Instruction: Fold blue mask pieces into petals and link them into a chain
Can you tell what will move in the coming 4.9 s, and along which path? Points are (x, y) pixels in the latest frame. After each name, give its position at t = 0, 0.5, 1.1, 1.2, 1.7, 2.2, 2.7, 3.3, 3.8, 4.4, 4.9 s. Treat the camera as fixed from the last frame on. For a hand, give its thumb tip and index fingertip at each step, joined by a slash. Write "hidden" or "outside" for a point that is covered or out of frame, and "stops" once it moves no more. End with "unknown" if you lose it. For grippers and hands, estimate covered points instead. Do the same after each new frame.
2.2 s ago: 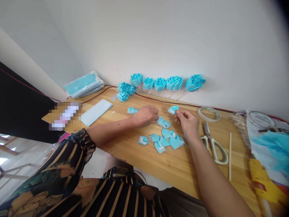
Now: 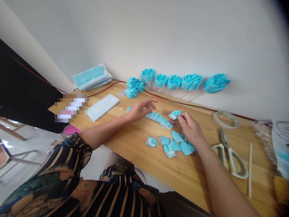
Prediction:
left hand: (153, 108)/(158, 103) (143, 118)/(151, 105) (168, 120)/(171, 116) (172, 121)/(172, 119) (170, 118)/(164, 119) (172, 119)/(165, 121) (173, 120)/(167, 121) (171, 114)/(163, 117) (170, 120)/(170, 119) (169, 119)/(168, 121) (173, 119)/(167, 119)
right hand: (177, 116)/(177, 120) (180, 115)/(179, 118) (180, 116)/(179, 119) (180, 116)/(179, 119) (174, 120)/(173, 123) (172, 121)/(173, 125) (174, 120)/(174, 126) (174, 119)/(176, 123) (172, 121)/(173, 126) (170, 122)/(173, 127) (172, 122)/(171, 124)

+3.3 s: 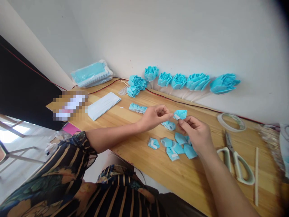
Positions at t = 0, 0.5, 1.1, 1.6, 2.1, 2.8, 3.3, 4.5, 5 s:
folded blue mask petal: (180, 115) (179, 117) (177, 120) (176, 117) (178, 118) (176, 117) (178, 116) (185, 113) (186, 112)
small white tape backing scrap: hidden hidden hidden hidden hidden hidden hidden (150, 97) (122, 108)
left hand: (175, 115)/(167, 118) (174, 121)/(174, 120) (172, 120)/(171, 122) (177, 120)/(170, 120) (174, 119)/(171, 123) (174, 116)/(169, 119) (173, 121)/(172, 119) (145, 96)/(145, 99) (123, 104)/(118, 108)
right hand: (178, 120)/(180, 125) (176, 123)/(177, 128) (174, 124)/(177, 129) (176, 123)/(175, 126) (176, 123)/(177, 125) (176, 122)/(175, 124) (176, 122)/(177, 125) (184, 118)/(184, 120) (184, 117)/(185, 119)

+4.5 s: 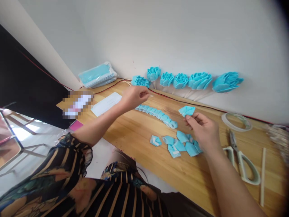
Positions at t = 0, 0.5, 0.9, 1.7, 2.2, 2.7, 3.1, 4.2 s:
folded blue mask petal: (186, 111) (187, 110) (189, 110) (183, 116) (200, 114) (194, 117) (186, 123) (183, 123)
chain of linked blue petals: (157, 113) (157, 113) (157, 113) (157, 113) (162, 119) (162, 120) (159, 116) (159, 116)
small white tape backing scrap: (151, 95) (125, 107) (124, 108) (121, 109) stops
left hand: (147, 95)/(147, 98) (126, 103)/(121, 107) (126, 103)/(128, 102) (176, 117)/(176, 121) (175, 119)/(170, 118) (174, 118)/(172, 119) (176, 114)/(177, 114) (179, 116)/(179, 116)
right hand: (185, 116)/(186, 119) (185, 115)/(186, 117) (185, 116)/(186, 117) (192, 114)/(187, 114) (209, 111)/(209, 111) (201, 113)/(201, 114) (190, 118)/(189, 120) (186, 119)/(187, 120)

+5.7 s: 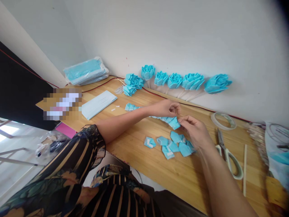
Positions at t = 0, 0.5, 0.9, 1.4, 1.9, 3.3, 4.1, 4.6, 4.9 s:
folded blue mask petal: (175, 124) (176, 123) (178, 122) (177, 121) (174, 123) (174, 122) (175, 122) (181, 122) (184, 122)
left hand: (174, 117)/(178, 116) (176, 113)/(180, 112) (171, 121)/(172, 131) (173, 122)/(169, 127) (172, 121)/(168, 126) (172, 121)/(167, 125) (173, 123)/(168, 128) (138, 101)/(135, 103) (136, 105)/(135, 107)
right hand: (177, 119)/(179, 122) (177, 120)/(180, 115) (181, 117)/(183, 113) (179, 117)/(179, 113) (173, 122)/(174, 111) (177, 119)/(174, 110) (178, 119)/(177, 110) (180, 120)/(180, 109) (182, 120)/(182, 111)

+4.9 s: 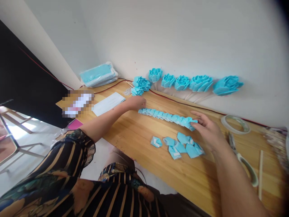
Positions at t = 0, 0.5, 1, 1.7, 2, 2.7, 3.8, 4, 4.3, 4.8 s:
chain of linked blue petals: (166, 116) (166, 116) (164, 112) (159, 106) stops
folded blue mask petal: (182, 138) (182, 138) (182, 138) (182, 138) (181, 140) (179, 118) (179, 116) (180, 117) (182, 114) (180, 117)
right hand: (190, 122)/(189, 113) (189, 122)/(190, 114) (193, 118)/(191, 113) (185, 134)/(186, 137) (181, 136)/(186, 139) (190, 115)/(184, 117) (183, 120)/(181, 125) (183, 120)/(183, 126) (184, 120)/(184, 124) (181, 122)/(180, 123)

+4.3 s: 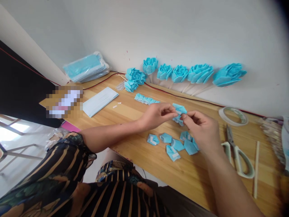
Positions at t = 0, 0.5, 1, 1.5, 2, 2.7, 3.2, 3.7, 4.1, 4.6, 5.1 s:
folded blue mask petal: (179, 109) (178, 112) (177, 113) (177, 113) (185, 108) (178, 112) (182, 112) (184, 108) (185, 108) (184, 109) (182, 112)
small white tape backing scrap: hidden hidden hidden hidden (153, 92) (131, 103) (118, 109) stops
left hand: (177, 113)/(173, 115) (174, 116)/(174, 117) (171, 118)/(172, 119) (171, 116)/(171, 118) (148, 93)/(149, 96) (136, 103)/(137, 98) (179, 111)/(173, 113) (181, 108)/(174, 112) (179, 107)/(174, 112) (179, 115)/(177, 114) (177, 115)/(176, 116)
right hand: (182, 115)/(182, 119) (178, 117)/(177, 119) (177, 119)/(176, 121) (178, 119)/(177, 120) (188, 113)/(190, 115) (181, 116)/(182, 119) (186, 115)/(184, 119) (184, 115)/(181, 116) (183, 115)/(183, 117) (181, 115)/(181, 117) (179, 117)/(181, 121)

